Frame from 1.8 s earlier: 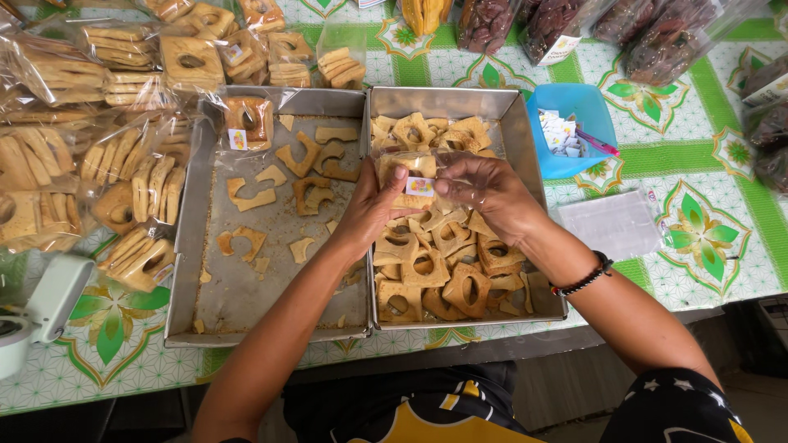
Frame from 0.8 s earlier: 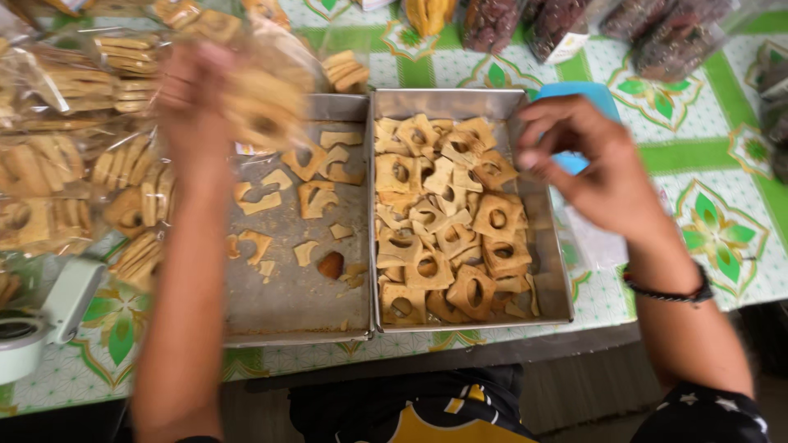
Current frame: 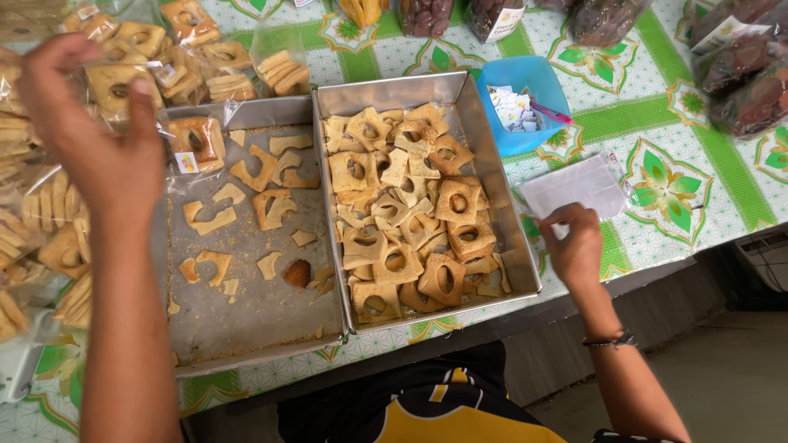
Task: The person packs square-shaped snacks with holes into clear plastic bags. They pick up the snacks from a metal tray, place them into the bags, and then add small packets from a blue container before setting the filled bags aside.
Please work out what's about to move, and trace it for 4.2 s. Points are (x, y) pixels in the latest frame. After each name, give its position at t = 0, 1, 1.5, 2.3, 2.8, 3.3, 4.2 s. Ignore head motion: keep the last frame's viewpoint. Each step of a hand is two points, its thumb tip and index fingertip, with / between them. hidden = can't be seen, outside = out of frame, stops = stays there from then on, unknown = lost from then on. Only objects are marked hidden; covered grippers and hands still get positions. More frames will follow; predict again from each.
clear plastic bag: (573, 191) (464, 160) (494, 190) (379, 186) (375, 196) (387, 203) (361, 159)
left hand: (139, 102)/(96, 65) (391, 147)/(386, 148) (458, 165)/(449, 112) (364, 159)/(358, 156) (367, 168)/(369, 166) (382, 170)/(371, 159) (342, 166)/(324, 143)
right hand: (539, 220)/(546, 220) (502, 124)/(511, 126) (514, 168)/(522, 174) (398, 153)/(413, 171) (398, 166)/(382, 183) (402, 175)/(385, 192) (401, 163)/(385, 170)

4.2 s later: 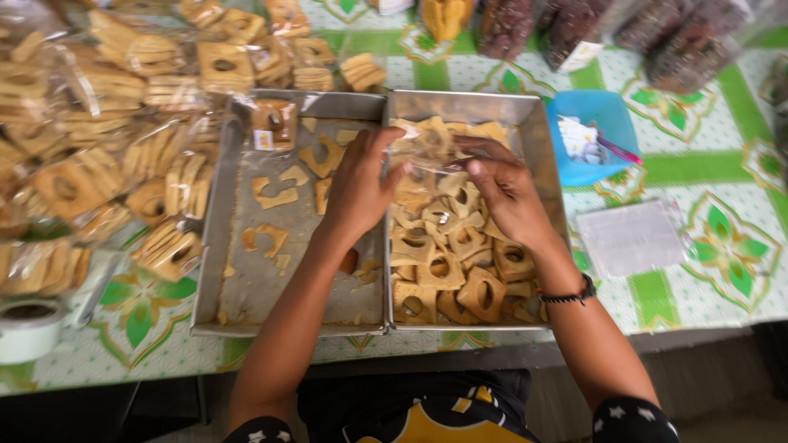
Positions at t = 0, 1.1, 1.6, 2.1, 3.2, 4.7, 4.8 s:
clear plastic bag: (428, 160) (428, 158) (449, 130) (462, 136) (444, 152) (438, 126) (440, 124)
pale green handheld sealer: (59, 314) (67, 323) (96, 325) stops
golden square snack with hole: hidden hidden hidden hidden (483, 147) (416, 137) (417, 135)
pale square snack with hole: hidden hidden hidden hidden hidden (512, 88) (533, 67)
left hand: (409, 164)/(397, 141) outside (40, 230)/(32, 222) (442, 127)/(441, 121) (441, 160)/(438, 130) (396, 125)/(410, 128) (395, 126)/(409, 127)
right hand: (468, 169)/(450, 174) (461, 169)/(452, 158) (498, 146)/(476, 165) (532, 127)/(518, 135) (509, 146)/(512, 127) (521, 99)/(529, 85) (542, 92)/(558, 75)

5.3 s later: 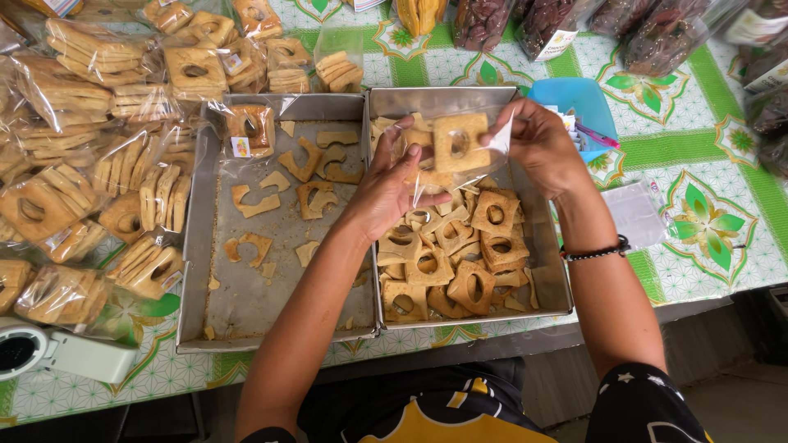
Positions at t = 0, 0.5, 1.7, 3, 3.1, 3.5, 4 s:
clear plastic bag: (443, 148) (437, 155) (419, 120) (397, 122) stops
pale square snack with hole: (461, 143) (418, 156) hidden hidden hidden hidden hidden
left hand: (412, 146)/(413, 124) (400, 133)/(408, 127) (363, 116)/(384, 103) (342, 110)/(363, 106) stops
right hand: (495, 151)/(491, 124) (465, 150)/(453, 154) (490, 89)/(490, 95) (473, 110)/(485, 115) (476, 115)/(493, 113) (463, 153)/(457, 140) (445, 160)/(460, 136)

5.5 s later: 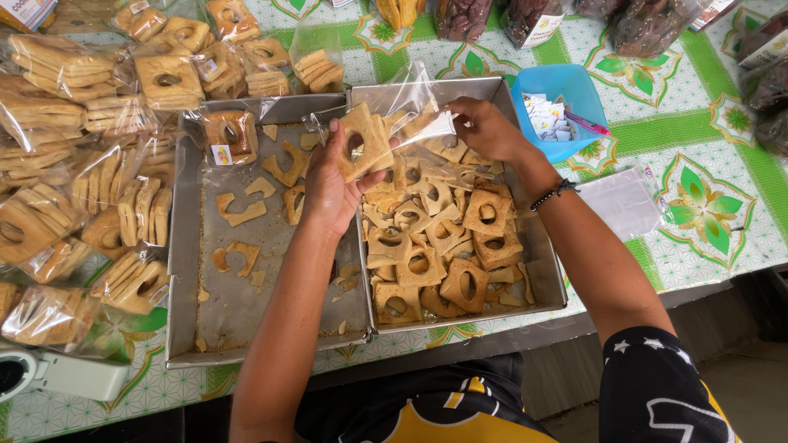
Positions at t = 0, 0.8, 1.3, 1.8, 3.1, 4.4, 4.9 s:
clear plastic bag: (389, 129) (388, 134) (405, 138) (415, 149) (402, 151) (416, 167) (413, 167)
pale cream square snack with hole: hidden hidden (472, 119) (428, 149) (378, 156) (384, 169) (382, 170)
golden brown square snack with hole: (486, 213) (486, 213) (486, 213) (486, 213) (486, 224) (436, 162) (431, 164)
left hand: (331, 123)/(366, 120) (334, 124)/(360, 123) (351, 132)/(368, 128) (389, 145)/(392, 131) (354, 134)/(373, 135) (419, 168)/(396, 145) (418, 170)/(394, 150)
right hand: (457, 127)/(444, 116) (451, 153)/(461, 117) (484, 117)/(487, 91) (472, 135)/(458, 146) (487, 210)/(475, 181) (470, 161)/(471, 158) (462, 164)/(464, 162)

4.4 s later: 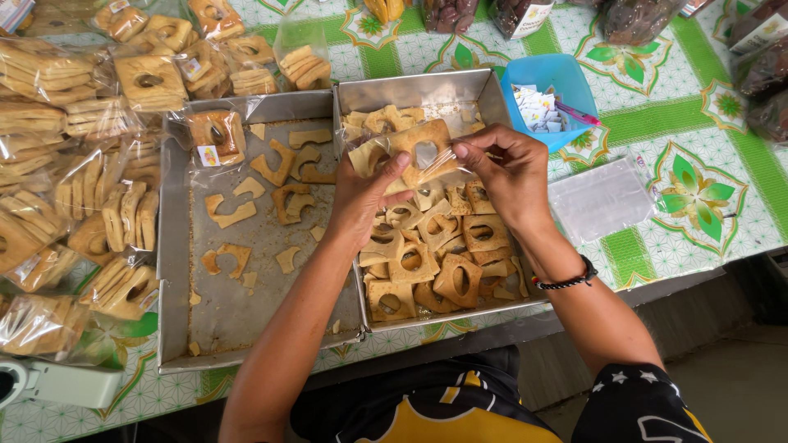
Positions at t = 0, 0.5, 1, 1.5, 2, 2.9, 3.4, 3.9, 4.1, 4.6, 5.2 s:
clear plastic bag: (404, 158) (401, 158) (396, 162) (413, 147) (422, 140) (404, 103) (404, 119) (401, 112) (405, 121) (355, 89) (393, 98)
pale cream square snack with hole: (372, 161) (369, 162) (365, 163) (384, 153) (403, 140) (385, 102) (385, 126) (384, 113) (389, 129) (330, 100) (366, 104)
golden brown square snack with hole: (424, 153) (418, 155) (413, 162) (429, 137) (441, 129) (426, 100) (423, 118) (422, 124) (427, 128) (440, 187) (440, 187)
left hand: (406, 159)/(384, 136) (406, 161)/(382, 140) (406, 161)/(372, 137) (358, 135)/(389, 123) (378, 140)/(390, 116) (363, 102)/(379, 78) (360, 125)/(371, 105) (363, 103)/(386, 86) (385, 115)/(393, 104) (307, 82)/(337, 74) (347, 86)/(375, 83)
right hand: (458, 150)/(460, 147) (451, 154)/(453, 152) (448, 157)/(449, 155) (475, 129)/(470, 133) (472, 129)/(475, 126) (451, 93)/(444, 102) (457, 101)/(453, 103) (448, 121)/(442, 122) (452, 106)/(451, 120) (508, 146)/(507, 135) (508, 160)/(497, 108)

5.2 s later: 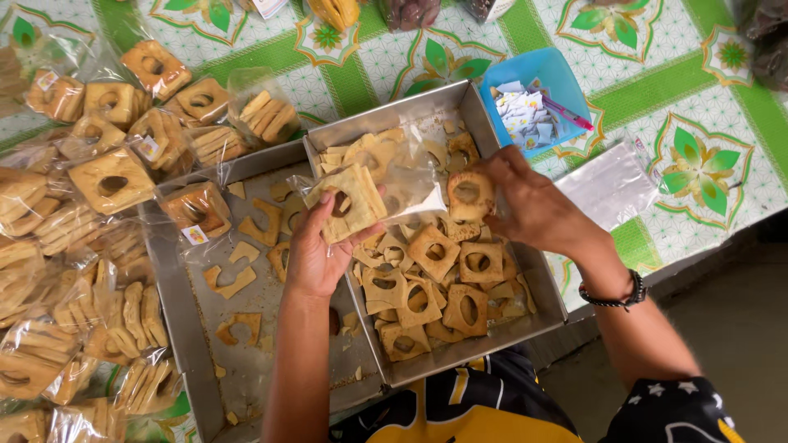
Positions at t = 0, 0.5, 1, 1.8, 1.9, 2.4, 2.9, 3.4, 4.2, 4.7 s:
clear plastic bag: (373, 191) (363, 187) (384, 193) (381, 187) (385, 189) (383, 198) (394, 195) (399, 209) stops
pale cream square snack with hole: (347, 203) (338, 199) (358, 205) (356, 200) (355, 199) (361, 206) (370, 214) (379, 222) (374, 224) (374, 227)
toasted square snack with dark edge: (469, 196) (441, 156) (425, 179) (400, 172) (402, 177) (392, 196) (409, 182) (418, 197) (414, 200) (413, 202)
left hand: (325, 196)/(352, 172) (314, 191)/(342, 167) (342, 196)/(351, 171) (383, 195)/(359, 168) (386, 197)/(356, 168) (387, 202)/(363, 173) (343, 218)/(358, 170) (353, 227)/(366, 190) (350, 224)/(371, 182) (354, 225)/(372, 187)
right hand: (494, 218)/(479, 167) (455, 196)/(444, 119) (450, 180)/(443, 133) (436, 177)/(435, 170) (438, 178)/(438, 171) (430, 195)/(431, 187) (462, 157)/(458, 157) (459, 167)/(458, 164) (469, 162)/(465, 166) (459, 172)/(459, 173)

